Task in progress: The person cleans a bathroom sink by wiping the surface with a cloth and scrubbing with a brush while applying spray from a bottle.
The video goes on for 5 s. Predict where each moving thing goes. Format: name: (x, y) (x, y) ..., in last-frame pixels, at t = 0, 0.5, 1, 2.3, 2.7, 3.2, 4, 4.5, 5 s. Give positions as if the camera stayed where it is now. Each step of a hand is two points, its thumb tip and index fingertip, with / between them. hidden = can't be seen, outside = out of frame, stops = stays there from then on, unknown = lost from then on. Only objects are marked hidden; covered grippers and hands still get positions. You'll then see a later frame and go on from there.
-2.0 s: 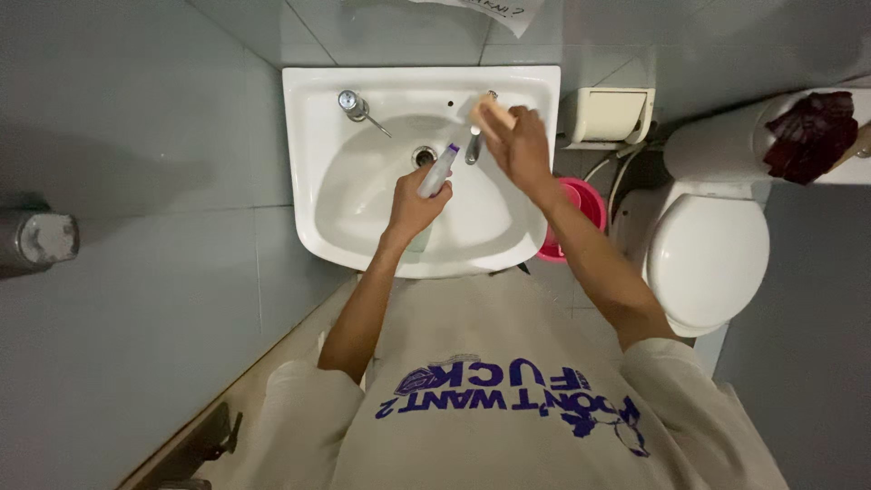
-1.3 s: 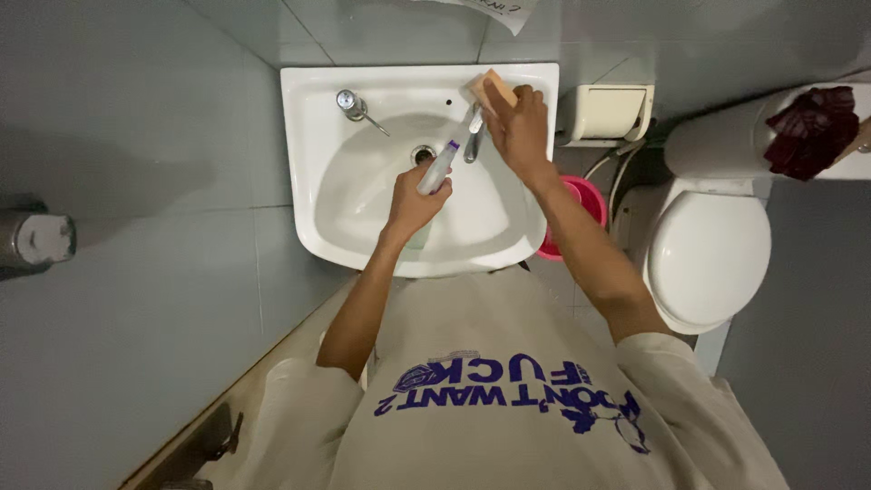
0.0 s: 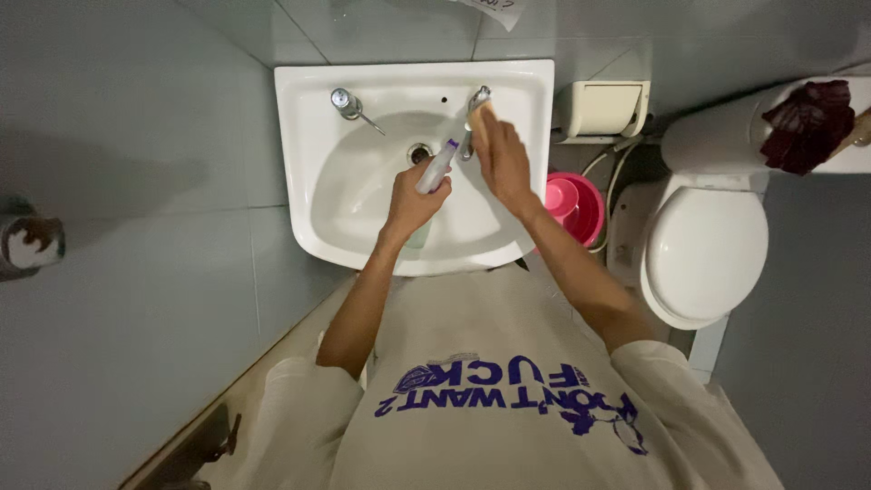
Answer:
orange scrub brush: (482, 121) (486, 131) (486, 134) (482, 149) (482, 153) (498, 115) (484, 146) (482, 97) (468, 133)
right hand: (476, 139)/(486, 107) (482, 131)/(494, 124) (485, 129)/(492, 125) (478, 153)/(488, 136) (479, 154)/(488, 143) (498, 103)/(501, 110) (480, 156)/(490, 137) (474, 118)/(482, 88) (464, 154)/(463, 123)

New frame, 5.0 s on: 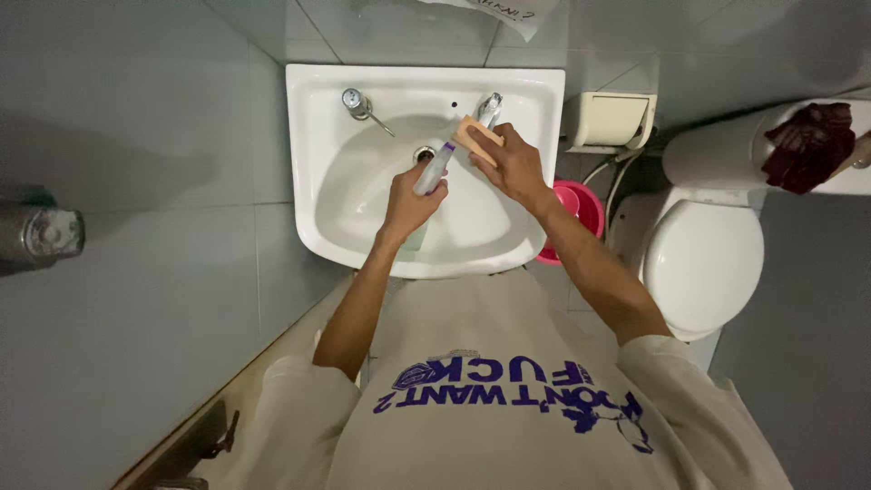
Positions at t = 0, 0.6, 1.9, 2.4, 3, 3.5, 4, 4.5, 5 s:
orange scrub brush: (478, 139) (480, 141) (537, 112) (542, 86) (527, 80) (507, 76) (538, 80) (543, 88) (520, 89)
right hand: (472, 159)/(473, 128) (471, 163)/(471, 130) (534, 133)/(552, 101) (541, 105)/(540, 83) (532, 93)/(520, 68) (521, 97)/(505, 72) (551, 97)/(530, 74) (563, 113)/(536, 86) (530, 108)/(509, 94)

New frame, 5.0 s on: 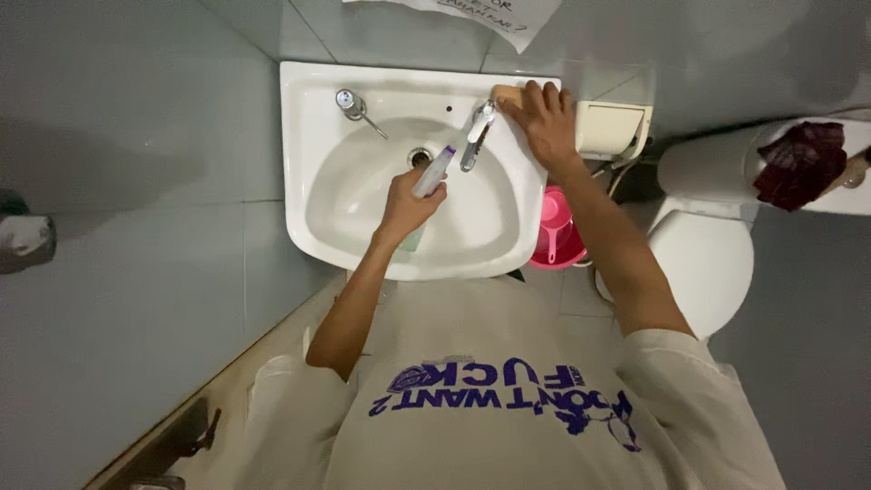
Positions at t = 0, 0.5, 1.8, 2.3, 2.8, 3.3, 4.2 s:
spray bottle with purple nozzle: (430, 177) (431, 180) (439, 181) stops
orange scrub brush: (514, 98) (512, 98) (554, 96) (556, 113) (561, 128) (549, 127) (551, 94)
left hand: (442, 187)/(443, 176) (445, 187)/(446, 172) (450, 189)/(451, 171) (457, 190)/(460, 175) (459, 185)/(462, 171) (461, 188)/(464, 167) (455, 187)/(457, 172)
right hand: (524, 117)/(504, 102) (523, 118)/(501, 100) (563, 124)/(546, 86) (547, 129)/(556, 99) (547, 143)/(565, 113) (544, 147)/(550, 117) (560, 118)/(559, 86)

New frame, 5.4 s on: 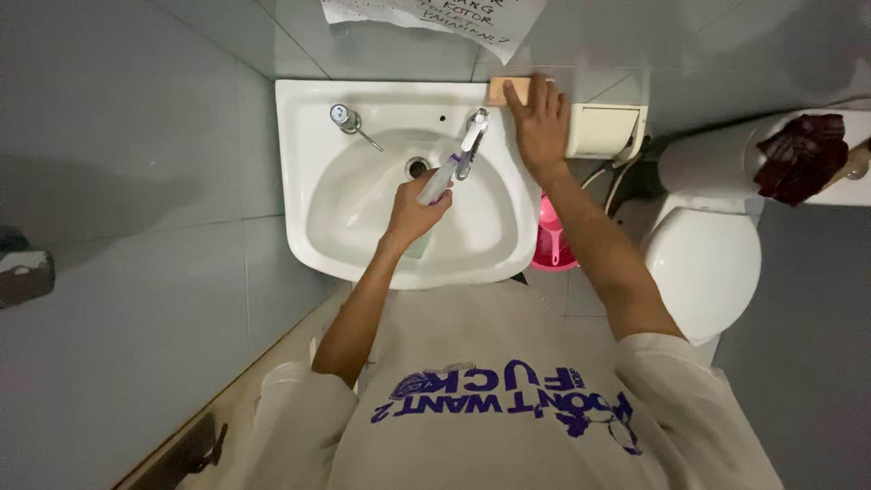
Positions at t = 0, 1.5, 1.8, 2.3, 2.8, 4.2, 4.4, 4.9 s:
spray bottle with purple nozzle: (435, 185) (434, 193) (434, 197) (441, 211) (451, 229) (466, 282) (464, 296) (453, 298)
orange scrub brush: (512, 91) (518, 152) (522, 121) (526, 182) (552, 233) (555, 279) (554, 285) (547, 275)
left hand: (447, 192)/(448, 172) (447, 203)/(448, 184) (447, 206)/(448, 191) (453, 225)/(455, 208) (456, 241)/(465, 228) (475, 293)/(476, 282) (471, 309)/(480, 288) (461, 311)/(468, 292)
right hand: (526, 110)/(511, 81) (510, 170)/(519, 141) (516, 140)/(522, 114) (517, 195)/(530, 170) (549, 234)/(570, 220) (552, 288)/(567, 267) (551, 290)/(568, 270) (534, 286)/(551, 266)

